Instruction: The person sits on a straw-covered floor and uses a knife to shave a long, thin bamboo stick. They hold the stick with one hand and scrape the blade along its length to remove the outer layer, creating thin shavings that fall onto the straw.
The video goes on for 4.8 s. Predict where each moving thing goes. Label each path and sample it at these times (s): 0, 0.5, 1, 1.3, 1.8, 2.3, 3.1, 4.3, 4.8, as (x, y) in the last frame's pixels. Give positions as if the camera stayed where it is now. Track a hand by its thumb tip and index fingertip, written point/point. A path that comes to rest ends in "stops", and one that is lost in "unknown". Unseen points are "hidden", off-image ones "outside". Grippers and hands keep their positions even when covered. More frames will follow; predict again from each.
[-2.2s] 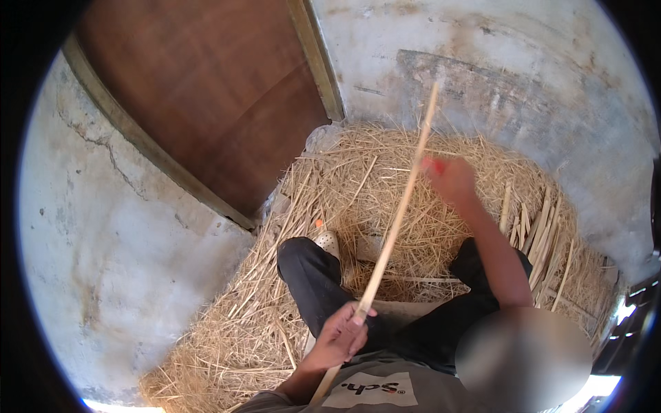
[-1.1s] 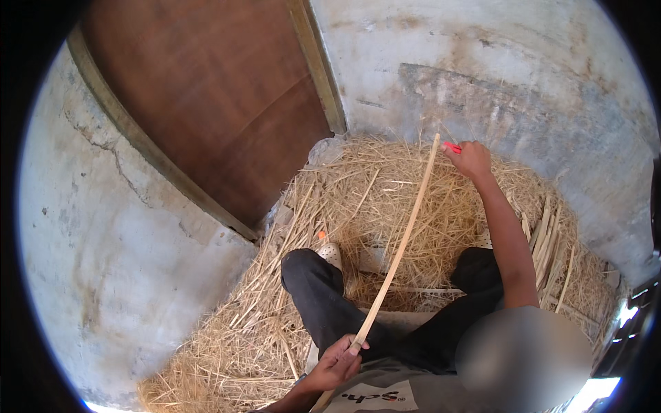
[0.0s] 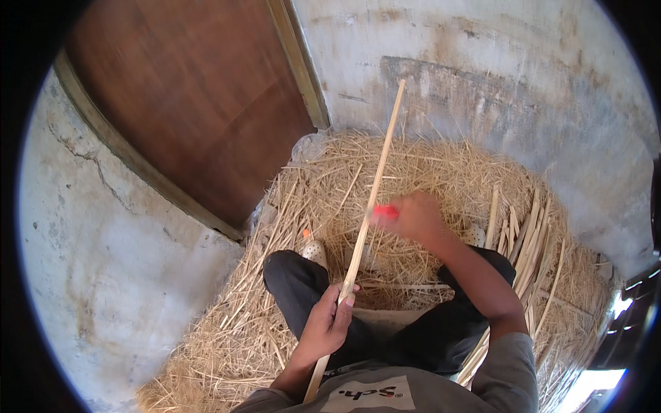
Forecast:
long thin bamboo stick: (360, 243) (372, 258) (387, 268) (395, 277) (350, 245) (353, 247) (360, 256) (351, 247) (358, 251)
red utility knife: (384, 212) (415, 165) (449, 145) (478, 147) (383, 207) (390, 184) (393, 206) (379, 216) (397, 173)
left hand: (354, 301)/(358, 292) (355, 329)/(356, 316) (351, 359)/(355, 348) (347, 370)/(353, 359) (339, 304)/(348, 295) (341, 312)/(349, 302) (345, 331)/(351, 321) (337, 316)/(337, 291) (342, 324)/(345, 300)
right hand: (370, 220)/(400, 218) (394, 167)/(415, 182) (434, 145)/(454, 158) (474, 138)/(482, 164) (369, 217)/(396, 212) (376, 184)/(401, 190) (382, 204)/(411, 213) (362, 232)/(390, 220) (380, 179)/(410, 181)

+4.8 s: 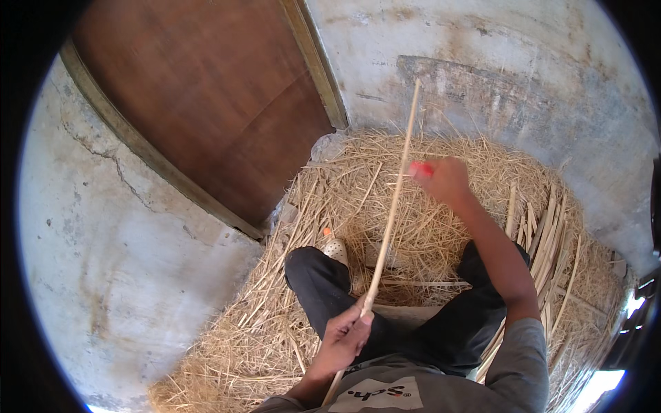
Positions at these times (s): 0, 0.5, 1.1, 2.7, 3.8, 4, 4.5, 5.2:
long thin bamboo stick: (385, 244) (399, 253) (361, 246) (406, 246) (391, 244) (379, 239) (392, 247) (375, 238)
red utility knife: (421, 168) (438, 155) hidden (456, 138) (426, 171) (399, 222) (435, 147) (401, 233)
left hand: (370, 316)/(372, 293) (376, 338)/(380, 311) (350, 309)/(353, 287) (373, 344)/(372, 320) (370, 311)/(381, 289) (361, 310)/(371, 287) (364, 331)/(376, 308) (354, 310)/(365, 288)
right hand: (405, 174)/(433, 176) (426, 149)/(443, 155) (451, 138)/(465, 164) (446, 131)/(463, 153) (407, 182)/(430, 185) (388, 226)/(413, 215) (419, 149)/(440, 158) (394, 234)/(420, 221)

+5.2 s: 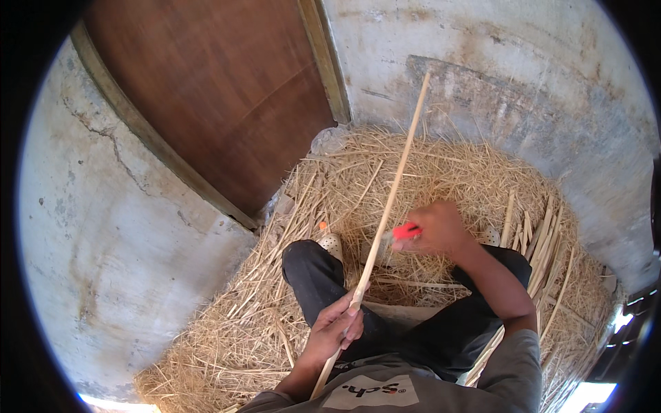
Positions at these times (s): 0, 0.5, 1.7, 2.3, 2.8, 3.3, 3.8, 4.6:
long thin bamboo stick: (379, 235) (386, 238) (377, 233) (387, 238) (393, 242) (420, 271) (379, 234) (395, 238)
red utility knife: (405, 232) (419, 180) (404, 214) (418, 175) (425, 168) (483, 139) (399, 226) (417, 200)
left hand: (355, 308)/(366, 286) (359, 302)/(375, 282) (359, 288)/(372, 270) (367, 303)/(376, 279) (372, 314)/(379, 288) (371, 365)/(382, 341) (362, 285)/(367, 264) (375, 309)/(375, 281)
right hand: (398, 233)/(424, 221) (398, 197)/(425, 196) (396, 213)/(421, 213) (399, 189)/(424, 190) (412, 168)/(434, 176) (480, 130)/(488, 154) (391, 230)/(413, 219) (407, 197)/(430, 193)

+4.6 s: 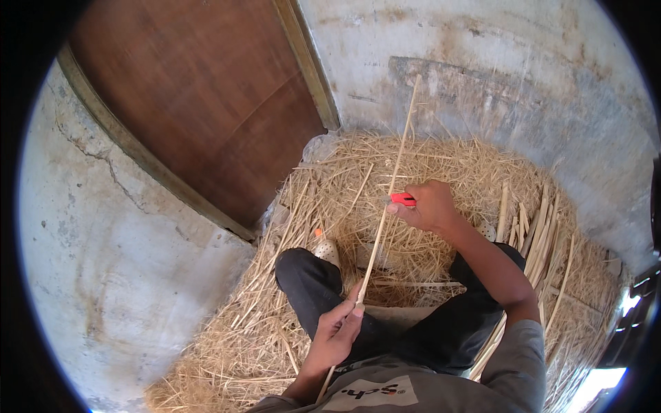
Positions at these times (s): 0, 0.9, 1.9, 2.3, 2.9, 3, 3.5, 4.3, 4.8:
long thin bamboo stick: (378, 240) (352, 254) (372, 235) (379, 251) (367, 238) (365, 243) (423, 264) (377, 231) (378, 239)
red utility knife: (402, 200) (442, 166) (396, 211) (416, 174) (404, 178) (394, 192) (401, 186) (411, 176) (417, 158)
left hand: (362, 310)/(361, 283) (337, 316)/(349, 296) (343, 298)/(372, 294) (339, 326)/(368, 322) (336, 309)/(364, 307) (334, 314)/(363, 312) (358, 346)/(382, 346) (352, 292)/(374, 286) (354, 312)/(372, 306)
right hand: (390, 198)/(415, 192) (430, 159)/(442, 176) (382, 230)/(412, 209) (400, 180)/(425, 181) (385, 190)/(415, 187) (383, 199)/(413, 194) (462, 128)/(475, 145) (390, 193)/(413, 190) (404, 163)/(427, 167)

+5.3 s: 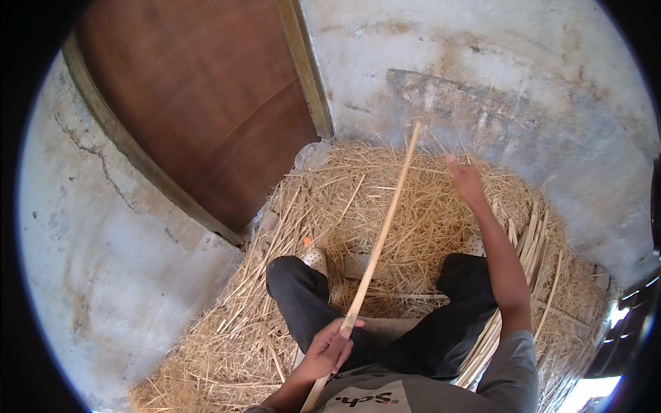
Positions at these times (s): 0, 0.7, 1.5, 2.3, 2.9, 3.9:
long thin bamboo stick: (373, 263) (396, 262) (383, 255) (368, 256) (363, 260) (399, 271)
red utility knife: (429, 166) (452, 155) (431, 160) (399, 210) (387, 234) (462, 148)
left hand: (347, 331)/(363, 324) (368, 340)/(376, 328) (358, 348)/(364, 335) (349, 325)/(357, 311) (347, 332)/(349, 316) (350, 368)/(352, 353)
right hand: (448, 162)/(454, 181) (430, 156)/(439, 174) (419, 160)/(437, 168) (383, 226)/(404, 220) (379, 229)/(403, 225) (446, 143)/(458, 166)

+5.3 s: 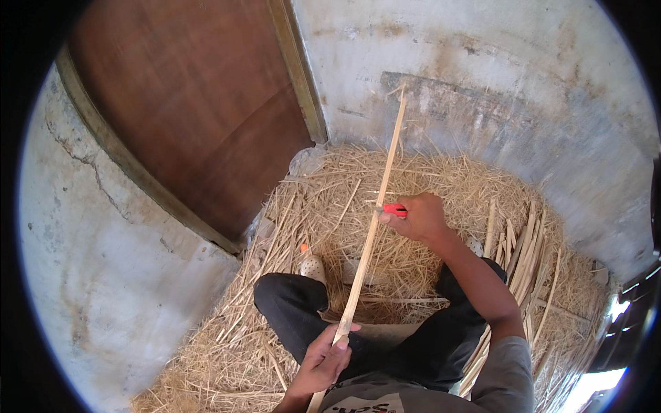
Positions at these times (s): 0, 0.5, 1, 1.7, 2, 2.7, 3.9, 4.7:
long thin bamboo stick: (368, 250) (368, 252) (362, 263) (367, 266) (363, 247) (369, 257) (407, 278) (367, 256)
red utility knife: (393, 211) (390, 230) (395, 201) (385, 232) (379, 247) (396, 206) (461, 153) (396, 224)
left hand: (345, 341)/(358, 329) (338, 343)/(357, 332) (339, 348)/(356, 337) (338, 355)/(351, 345) (345, 315)/(361, 305) (354, 336)/(353, 312) (361, 383)/(362, 360) (354, 336)/(350, 311)
right hand: (385, 207)/(409, 208) (375, 240)/(403, 231) (383, 203)/(411, 196) (447, 154)/(459, 179) (372, 245)/(399, 237) (382, 213)/(404, 210) (453, 141)/(464, 163) (378, 246)/(405, 235)

